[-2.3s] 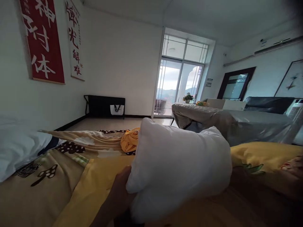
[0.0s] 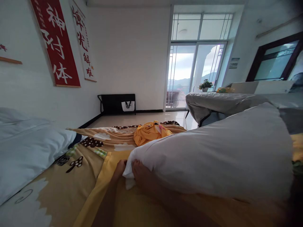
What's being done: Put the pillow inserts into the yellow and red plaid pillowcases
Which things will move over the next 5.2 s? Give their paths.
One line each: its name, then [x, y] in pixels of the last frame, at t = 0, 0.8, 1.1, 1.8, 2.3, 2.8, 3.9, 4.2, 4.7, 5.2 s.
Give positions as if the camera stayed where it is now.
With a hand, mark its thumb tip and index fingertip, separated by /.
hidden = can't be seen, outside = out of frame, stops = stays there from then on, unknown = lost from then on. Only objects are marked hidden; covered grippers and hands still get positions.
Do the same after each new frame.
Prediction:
white pillow insert: [215, 158] [212, 157] [209, 150] [207, 166] [202, 166] [197, 162] [201, 165] [205, 164] [209, 154] [207, 162]
yellow printed pillowcase: [140, 205] [140, 205] [140, 205] [140, 205] [140, 205] [140, 205] [140, 205] [140, 205] [155, 206] [163, 206]
left hand: [132, 159]/[131, 159] [123, 158]/[124, 158] [124, 157]/[126, 158] [153, 173]/[144, 147] [147, 161]/[145, 157] unknown
right hand: [135, 174]/[132, 163] [135, 167]/[136, 168] [169, 127]/[169, 127] [152, 158]/[152, 157] [154, 175]/[148, 153] [170, 176]/[159, 142] [169, 167]/[167, 164] [173, 158]/[173, 155] [192, 138]/[194, 137] [165, 166]/[159, 161]

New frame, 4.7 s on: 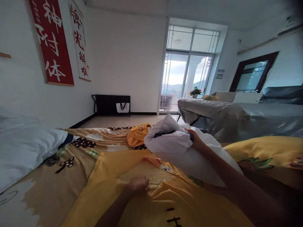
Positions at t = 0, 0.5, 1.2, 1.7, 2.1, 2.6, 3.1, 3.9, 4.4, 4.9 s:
white pillow insert: [192, 153] [191, 160] [188, 158] [171, 147] [173, 152] [178, 153] [182, 155] [192, 158] [193, 162] [202, 176]
yellow printed pillowcase: [143, 195] [151, 197] [123, 194] [123, 192] [134, 197] [141, 201] [152, 208] [163, 216] [155, 209] [144, 206]
right hand: [179, 139]/[180, 138] [155, 165]/[150, 160] [144, 164]/[142, 164] [129, 161]/[129, 157] [139, 157]/[138, 157] [139, 157]/[138, 156] unknown

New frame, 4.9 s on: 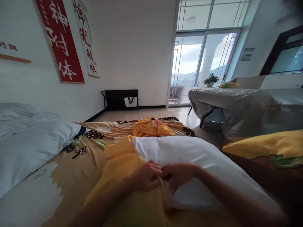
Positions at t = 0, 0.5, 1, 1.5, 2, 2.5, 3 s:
white pillow insert: [201, 169] [195, 169] [196, 170] [202, 170] [199, 174] [205, 173] [201, 179]
yellow printed pillowcase: [130, 189] [125, 177] [120, 186] [120, 189] [125, 177] [125, 176] [131, 188]
left hand: [159, 181]/[157, 181] [145, 174]/[146, 173] [126, 153]/[127, 143] [136, 133]/[138, 131] [147, 145]/[150, 143] [158, 133]/[158, 134] [149, 169]/[154, 164]
right hand: [165, 182]/[159, 180] [149, 145]/[148, 139] [151, 155]/[148, 141] [151, 166]/[139, 155] [157, 153]/[152, 149] [159, 156]/[158, 154] [175, 157]/[171, 150]

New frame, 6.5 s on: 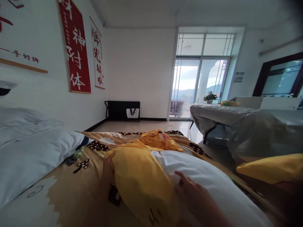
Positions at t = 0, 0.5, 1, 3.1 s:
white pillow insert: [208, 186] [197, 175] stops
yellow printed pillowcase: hidden [140, 167] [145, 165] [149, 164]
right hand: [174, 186]/[171, 181] [134, 159]/[129, 156] [141, 158]/[141, 164] [147, 164]/[149, 171]

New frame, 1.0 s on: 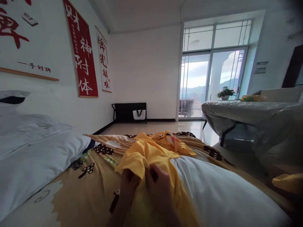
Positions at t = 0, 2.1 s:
right hand: [144, 168]/[144, 175] [151, 177]/[153, 184]

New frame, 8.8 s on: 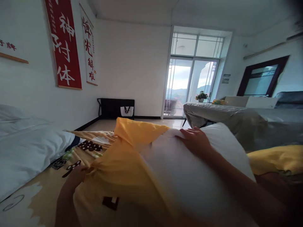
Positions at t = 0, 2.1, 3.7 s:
white pillow insert: [192, 173] [211, 175] [207, 173]
yellow printed pillowcase: [125, 170] [121, 164] [131, 158]
left hand: [93, 168]/[89, 177] [166, 187]/[170, 172] [116, 170]/[117, 162]
right hand: [178, 136]/[179, 135] [142, 138]/[146, 140] [176, 135]/[174, 140]

